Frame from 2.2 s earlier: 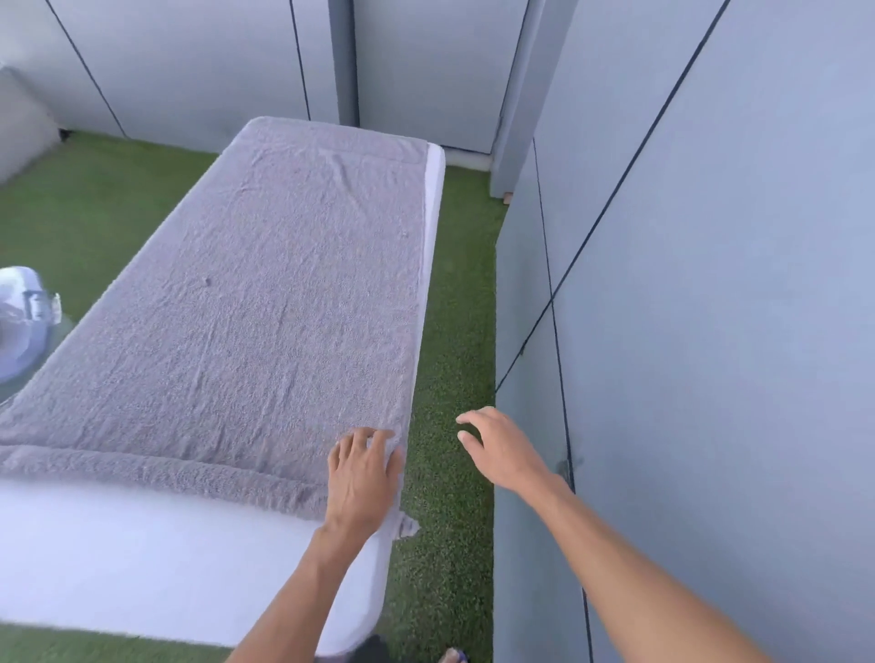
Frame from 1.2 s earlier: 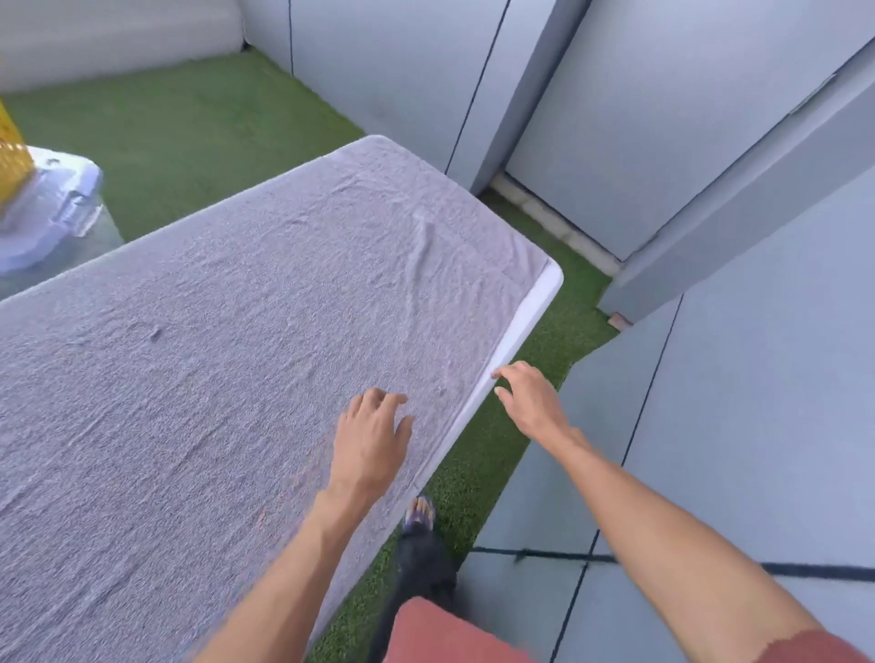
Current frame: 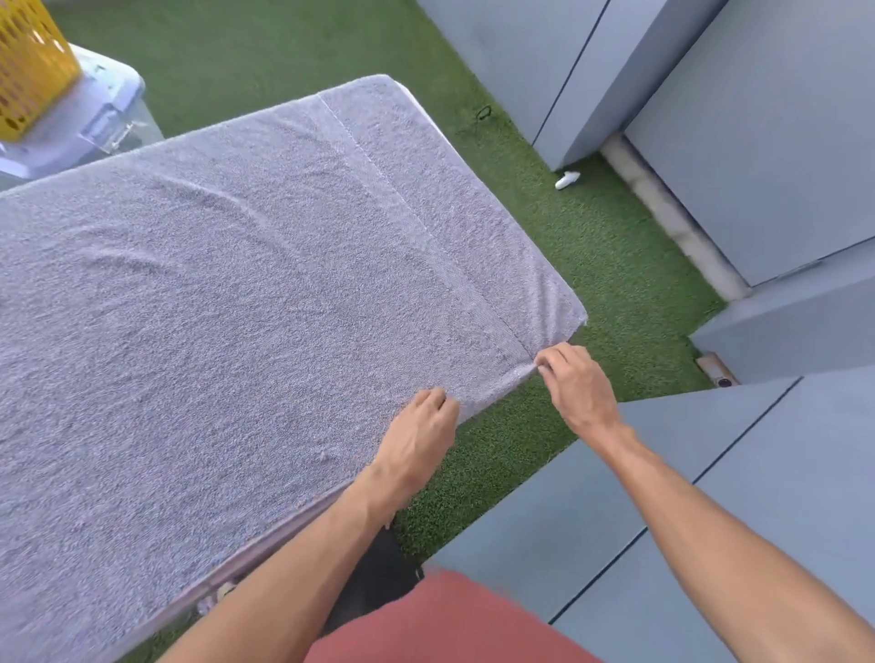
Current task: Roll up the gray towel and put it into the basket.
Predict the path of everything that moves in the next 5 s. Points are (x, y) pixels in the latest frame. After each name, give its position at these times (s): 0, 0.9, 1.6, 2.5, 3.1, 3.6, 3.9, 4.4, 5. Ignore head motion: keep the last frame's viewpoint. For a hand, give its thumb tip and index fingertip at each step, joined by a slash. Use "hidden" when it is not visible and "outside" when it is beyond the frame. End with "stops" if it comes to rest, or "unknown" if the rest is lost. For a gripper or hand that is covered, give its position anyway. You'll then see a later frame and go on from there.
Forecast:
large gray towel: (232, 335) (197, 366) (197, 366) (197, 366) (197, 366) (197, 366) (202, 375) (183, 381) (190, 386)
left hand: (453, 413)/(451, 418) (297, 530)/(275, 515) (105, 655)/(119, 630) outside outside outside outside outside outside
right hand: (541, 371)/(541, 366) (428, 435)/(435, 404) (356, 511)/(358, 481) outside/(24, 657) outside outside outside outside outside

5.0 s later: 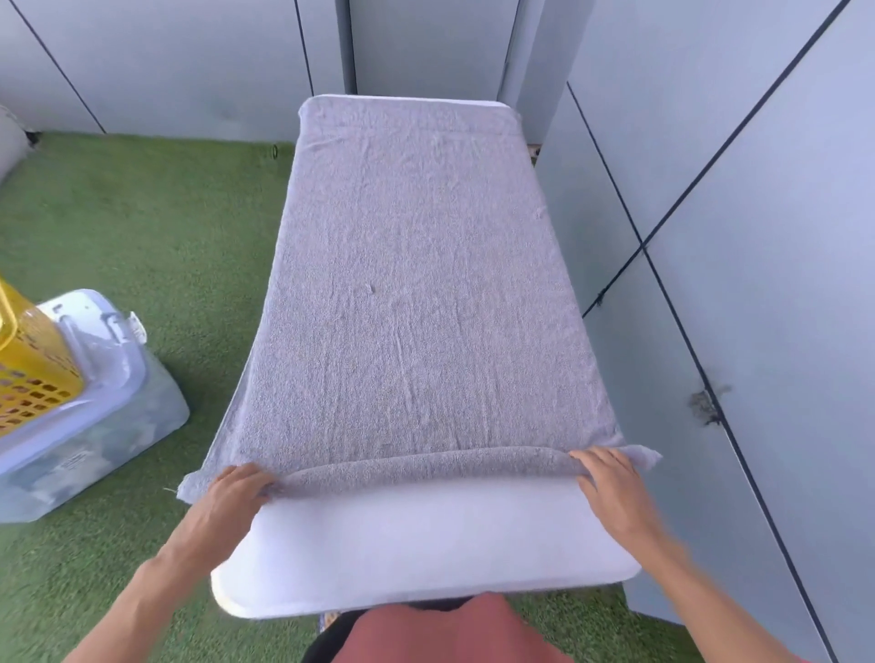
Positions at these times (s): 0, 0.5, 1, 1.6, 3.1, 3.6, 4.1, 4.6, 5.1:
left hand: (262, 498)/(275, 478) (270, 514)/(267, 488) (252, 481)/(274, 476) (262, 489)/(272, 453) (258, 479)/(269, 452) (266, 458)/(275, 449) (281, 483)/(278, 441) (264, 449)/(278, 435) (286, 452)/(291, 412)
right hand: (586, 488)/(576, 462) (579, 464)/(578, 453) (590, 473)/(579, 469) (594, 462)/(581, 439) (584, 439)/(578, 431) (598, 452)/(584, 444) (573, 458)/(578, 427) (592, 434)/(571, 419) (574, 445)/(575, 412)

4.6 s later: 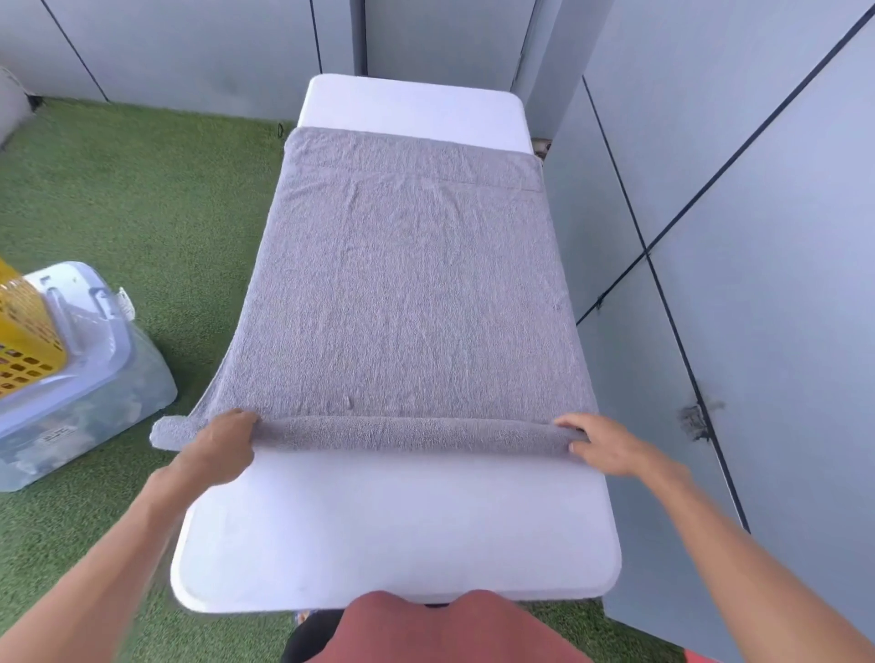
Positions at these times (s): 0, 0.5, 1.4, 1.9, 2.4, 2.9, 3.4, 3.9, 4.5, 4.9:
large gray towel: (403, 308) (405, 296) (404, 309) (405, 315) (406, 308) (403, 323) (406, 330) (404, 328) (402, 350) (406, 345)
left hand: (234, 441)/(250, 427) (257, 446)/(264, 404) (256, 467)/(262, 416) (245, 417)/(259, 399) (255, 431)/(266, 404) (242, 429)/(254, 414) (244, 424)/(266, 414) (268, 453)/(265, 401) (252, 412)/(276, 387) (270, 450)/(277, 399)
right hand: (574, 447)/(554, 429) (555, 455)/(559, 422) (557, 466)/(559, 426) (571, 429)/(547, 416) (564, 441)/(555, 414) (568, 431)/(562, 422) (559, 439)/(556, 428) (538, 451)/(547, 413) (561, 455)/(545, 431) (524, 465)/(541, 430)

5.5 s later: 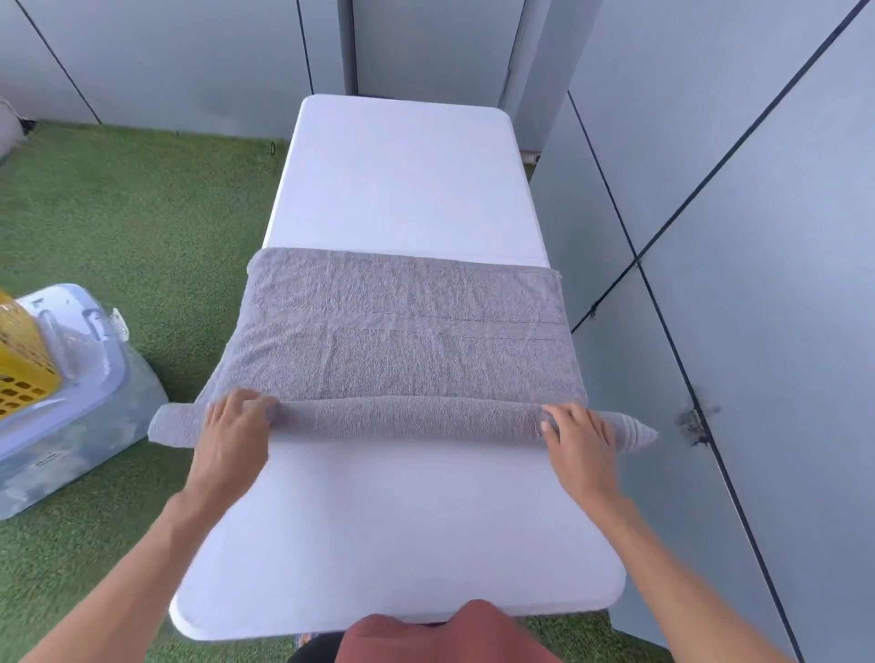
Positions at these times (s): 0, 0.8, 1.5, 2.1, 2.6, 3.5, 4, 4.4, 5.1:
large gray towel: (403, 362) (400, 368) (401, 382) (404, 386) (403, 414) (406, 413) (408, 408) (401, 366) (420, 404)
left hand: (256, 427)/(267, 404) (277, 454)/(276, 409) (289, 446)/(282, 404) (280, 420)/(283, 387) (277, 439)/(292, 410) (291, 453)/(291, 398) (272, 442)/(271, 396) (317, 426)/(291, 412) (408, 424)/(385, 425)
right hand: (547, 425)/(548, 411) (525, 436)/(534, 401) (526, 440)/(529, 407) (519, 433)/(522, 393) (524, 447)/(518, 422) (524, 446)/(525, 395) (533, 438)/(540, 398) (504, 421)/(521, 404) (402, 471)/(462, 406)

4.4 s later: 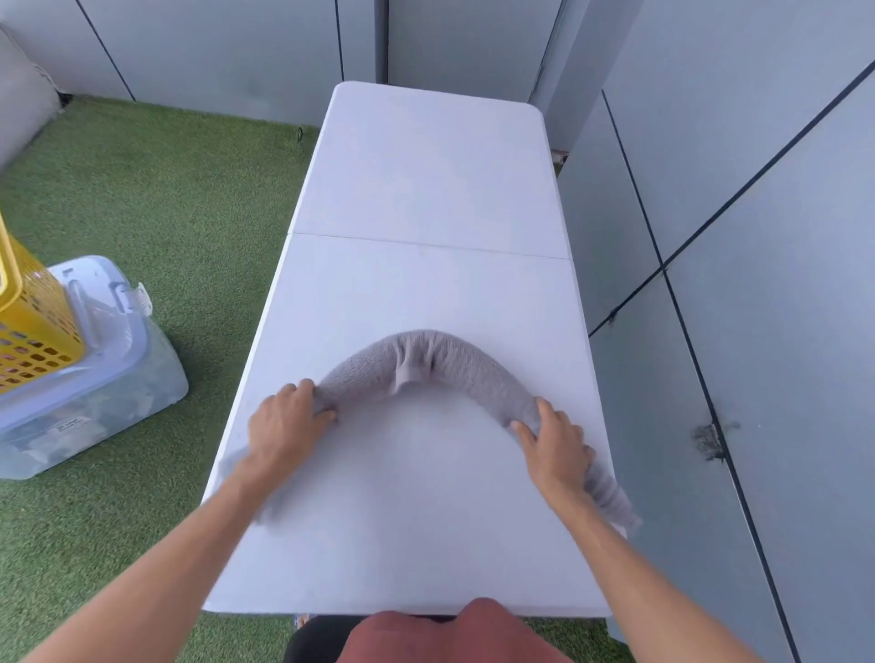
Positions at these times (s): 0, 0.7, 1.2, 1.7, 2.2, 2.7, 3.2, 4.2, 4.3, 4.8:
large gray towel: (421, 358) (437, 397) (346, 385) outside outside outside outside outside outside hidden
left hand: (334, 412)/(309, 396) (424, 416)/(400, 416) (317, 413)/(302, 412) outside outside outside outside outside outside outside
right hand: (519, 421)/(538, 405) (416, 462)/(478, 402) (332, 454)/(388, 394) outside outside outside outside outside outside outside

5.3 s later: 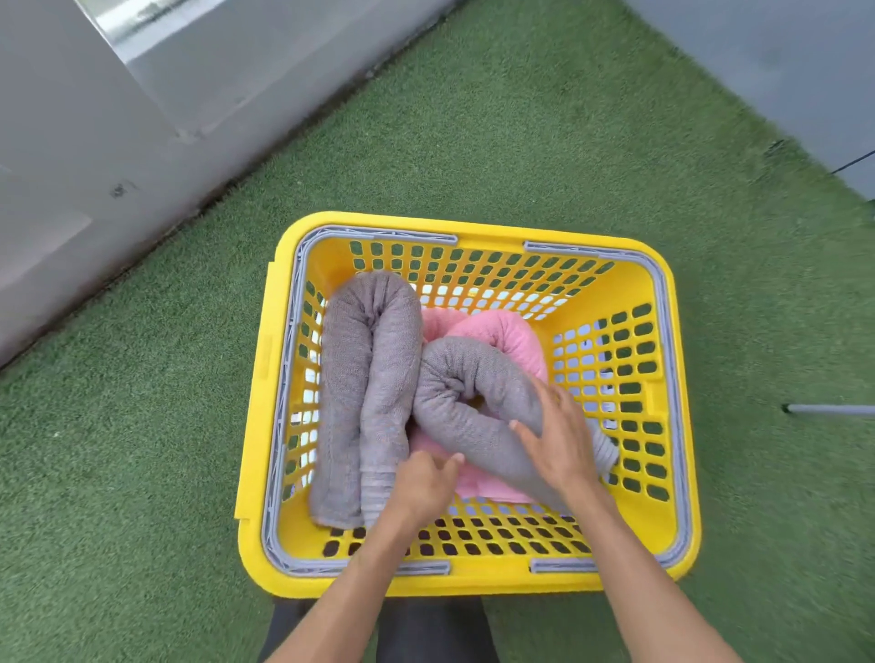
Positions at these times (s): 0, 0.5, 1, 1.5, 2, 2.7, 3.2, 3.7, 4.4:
rolled gray towel: (499, 417) (523, 404) (395, 378) (397, 372) (383, 393) stops
rolled pink towel: (495, 339) (495, 339) (495, 339) (495, 339) (531, 387) (545, 350) (501, 369) (558, 391) (543, 395)
left hand: (462, 454)/(454, 488) (521, 412)/(487, 415) (372, 371)/(324, 331) (365, 419)/(359, 370) (499, 427)/(491, 385) (484, 383)/(444, 364) (490, 401)/(430, 427) (533, 419)/(498, 402) (516, 414)/(486, 411)
right hand: (513, 421)/(537, 377) (578, 417)/(587, 399) (409, 428)/(418, 417) (431, 434)/(456, 406) (521, 417)/(556, 390) (544, 373)/(550, 323) (495, 387)/(528, 333) (543, 411)/(598, 388) (534, 422)/(588, 396)

